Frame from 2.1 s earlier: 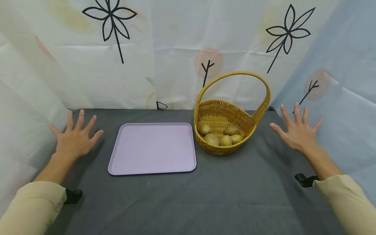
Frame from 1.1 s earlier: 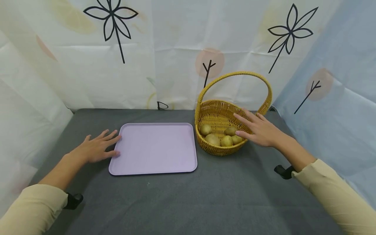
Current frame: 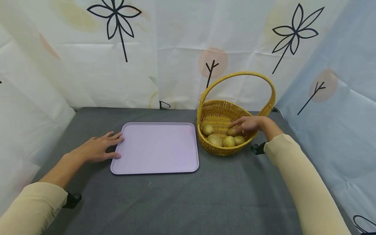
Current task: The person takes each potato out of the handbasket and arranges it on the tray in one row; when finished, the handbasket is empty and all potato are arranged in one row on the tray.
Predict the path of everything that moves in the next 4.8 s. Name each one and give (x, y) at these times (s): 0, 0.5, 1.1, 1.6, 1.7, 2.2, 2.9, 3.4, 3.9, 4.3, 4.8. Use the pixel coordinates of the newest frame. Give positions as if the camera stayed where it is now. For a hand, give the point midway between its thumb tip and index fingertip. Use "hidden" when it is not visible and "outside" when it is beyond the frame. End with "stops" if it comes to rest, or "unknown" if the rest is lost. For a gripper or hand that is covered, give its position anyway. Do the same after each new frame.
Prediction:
elongated brown potato: (233, 132) (233, 132) (230, 126) (216, 130) (210, 131) (173, 141) (133, 158) (124, 166) stops
right hand: (231, 130) (230, 131) (228, 125) (215, 129) (208, 131) (170, 143) (130, 159) (120, 167) (145, 160) (193, 139) (227, 131)

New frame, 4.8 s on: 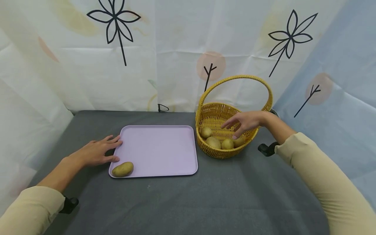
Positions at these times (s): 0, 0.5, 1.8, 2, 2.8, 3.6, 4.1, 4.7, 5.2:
small oval yellow potato: (238, 142) (238, 142) (235, 141) (235, 137) (208, 143) (159, 164) (142, 169) stops
right hand: (226, 133) (233, 135) (232, 140) (232, 136) (204, 143) (156, 166) (137, 171) (140, 167) (186, 151)

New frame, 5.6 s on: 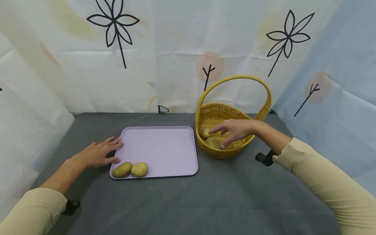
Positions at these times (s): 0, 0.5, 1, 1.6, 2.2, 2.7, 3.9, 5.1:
round yellow potato: (227, 144) (227, 144) (227, 144) (227, 143) (216, 131) (188, 141) (155, 168) (150, 150)
right hand: (213, 140) (225, 138) (227, 144) (226, 143) (216, 130) (188, 141) (153, 165) (155, 153)

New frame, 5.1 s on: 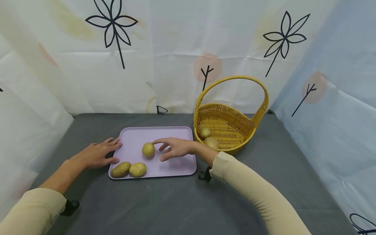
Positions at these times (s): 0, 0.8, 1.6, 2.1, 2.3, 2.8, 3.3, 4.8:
round yellow potato: (149, 150) (145, 156) (154, 167) stops
large tan potato: (211, 143) (211, 143) (211, 143) (211, 143) (211, 143) (211, 143) (211, 143) (208, 131)
right hand: (154, 152) (142, 157) (154, 165) (188, 147) (200, 139) (212, 137) (211, 141) (205, 128)

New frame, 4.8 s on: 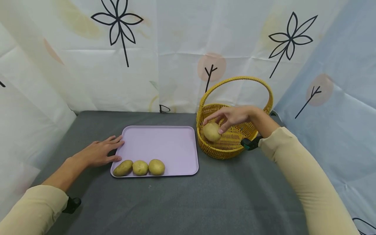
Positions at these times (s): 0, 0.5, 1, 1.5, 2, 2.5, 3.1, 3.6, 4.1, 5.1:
large tan potato: (212, 132) (197, 139) (178, 159) (172, 164) stops
right hand: (209, 129) (194, 138) (175, 158) (170, 161) (188, 145) (207, 132) (208, 130) (206, 132) (204, 134) (207, 135)

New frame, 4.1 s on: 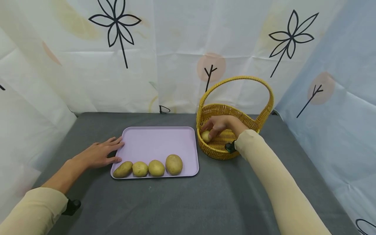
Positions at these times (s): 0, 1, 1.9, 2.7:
small round potato: (206, 136) (208, 136) (190, 166) (188, 167)
right hand: (204, 135) (207, 136) (188, 167) unknown

